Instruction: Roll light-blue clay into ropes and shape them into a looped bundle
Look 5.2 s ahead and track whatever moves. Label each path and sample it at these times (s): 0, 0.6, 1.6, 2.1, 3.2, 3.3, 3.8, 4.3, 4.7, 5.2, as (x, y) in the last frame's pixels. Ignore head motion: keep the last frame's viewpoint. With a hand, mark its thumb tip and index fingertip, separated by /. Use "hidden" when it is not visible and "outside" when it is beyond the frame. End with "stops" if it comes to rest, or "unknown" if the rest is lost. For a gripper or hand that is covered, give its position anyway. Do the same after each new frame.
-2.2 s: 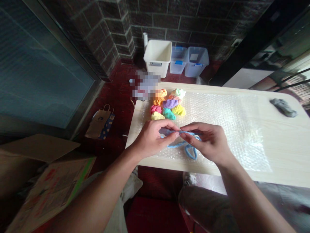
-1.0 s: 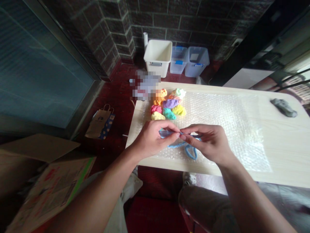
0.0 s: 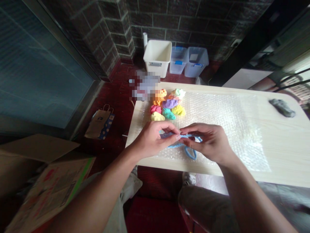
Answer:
left hand: (180, 136)/(180, 136) (180, 135)/(180, 135) (179, 137)/(179, 133) (180, 138)/(180, 135) (180, 136)/(181, 133) (179, 135)/(181, 134) (179, 132)/(181, 131) (183, 135)/(188, 134) (180, 140)/(184, 133) (179, 145)/(179, 145)
right hand: (181, 140)/(180, 134) (182, 139)/(180, 133) (185, 136)/(184, 132) (183, 139)/(181, 137) (182, 136)/(180, 133) (182, 136)/(179, 132) (182, 134)/(181, 132) (188, 138)/(184, 134) (183, 141)/(179, 138) (185, 147)/(181, 147)

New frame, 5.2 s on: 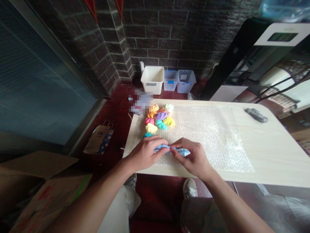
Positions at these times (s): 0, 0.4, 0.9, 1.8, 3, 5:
light-blue clay rope: (170, 148) (171, 147) (171, 147) (171, 147) (171, 147) (175, 151)
left hand: (168, 148)/(168, 149) (168, 148)/(169, 146) (170, 150)/(172, 143) (168, 147)/(169, 146) (169, 148)/(170, 148) unknown
right hand: (172, 150)/(169, 150) (173, 149)/(170, 150) (173, 150)/(171, 149) (173, 150)/(169, 146) (172, 150)/(169, 148) (180, 146)/(179, 145)

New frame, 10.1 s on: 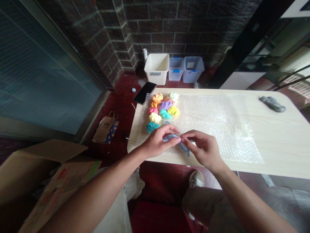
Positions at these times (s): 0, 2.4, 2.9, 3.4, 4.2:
left hand: (181, 139)/(179, 136) (193, 165)/(192, 168) (184, 141)/(186, 140) (184, 133)/(185, 129) (175, 136)/(177, 134)

